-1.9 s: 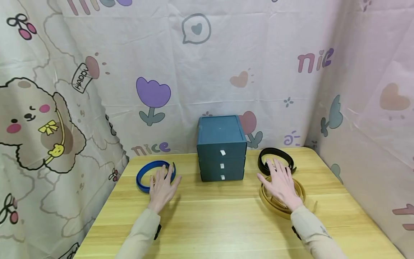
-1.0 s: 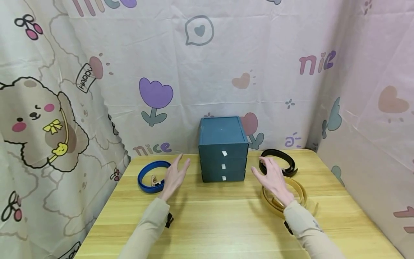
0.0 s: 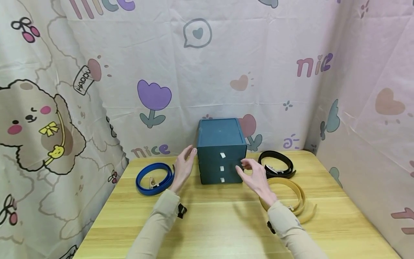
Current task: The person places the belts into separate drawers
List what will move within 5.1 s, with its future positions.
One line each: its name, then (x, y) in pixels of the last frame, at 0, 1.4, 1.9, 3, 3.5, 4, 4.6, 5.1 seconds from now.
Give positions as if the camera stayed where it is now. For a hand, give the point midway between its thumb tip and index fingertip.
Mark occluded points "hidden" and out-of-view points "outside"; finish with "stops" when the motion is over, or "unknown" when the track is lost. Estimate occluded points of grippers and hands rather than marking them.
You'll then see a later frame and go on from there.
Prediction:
right hand: (235, 166) (221, 160) (219, 159) (218, 158) (218, 160) (219, 163) (220, 167) (220, 170)

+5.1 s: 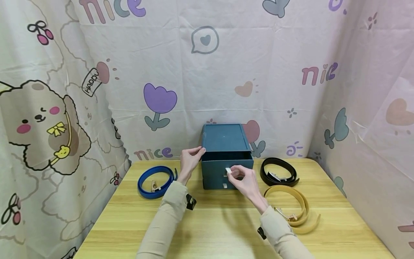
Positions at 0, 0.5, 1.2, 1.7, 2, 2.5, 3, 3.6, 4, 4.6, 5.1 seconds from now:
teal plastic drawer with white pull tab: (227, 164) (227, 166) (227, 169) (228, 170) (228, 171) (228, 172) (228, 173) (228, 174) (228, 175) stops
right hand: (224, 175) (225, 178) (225, 184) (225, 187) (226, 188) (226, 191) (226, 194) (226, 198) (227, 200) (227, 203) (229, 206)

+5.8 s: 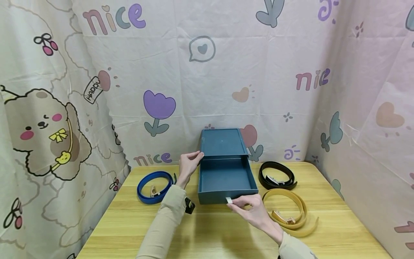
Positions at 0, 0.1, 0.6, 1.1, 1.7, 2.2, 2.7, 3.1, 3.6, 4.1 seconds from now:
right hand: (226, 209) (226, 209) (227, 206) (232, 196) (265, 186) (278, 206) (289, 225) (288, 231) (281, 227) (284, 228)

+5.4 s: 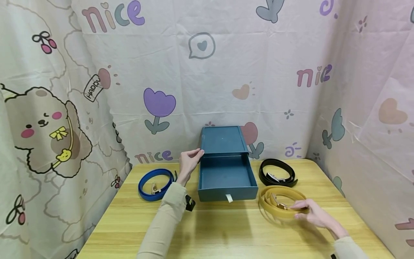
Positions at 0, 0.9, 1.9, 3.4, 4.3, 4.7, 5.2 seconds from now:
coiled yellow belt: (284, 201) (286, 191) (284, 170) (256, 160) (237, 164) (231, 166) (226, 169)
right hand: (289, 216) (292, 202) (290, 180) (266, 172) (245, 174) (238, 175) (232, 178)

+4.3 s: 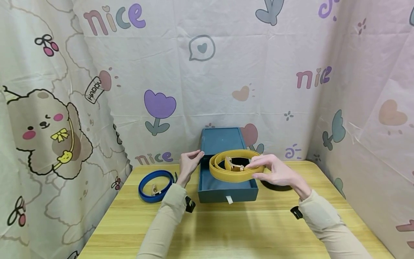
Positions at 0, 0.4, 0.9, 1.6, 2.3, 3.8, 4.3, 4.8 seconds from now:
coiled yellow belt: (237, 165) (231, 168) (225, 171) stops
right hand: (245, 175) (238, 177) (232, 179) (233, 180) (231, 181) (231, 186) stops

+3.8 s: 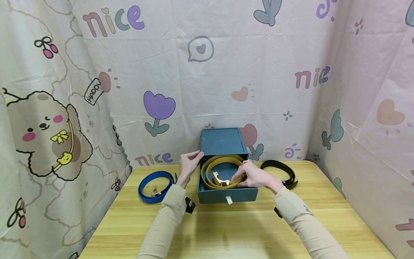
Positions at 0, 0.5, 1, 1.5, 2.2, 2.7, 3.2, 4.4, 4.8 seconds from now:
right hand: (231, 185) (231, 187) (231, 187) (230, 187) (229, 186) (230, 182) (231, 176) (229, 202) (225, 206)

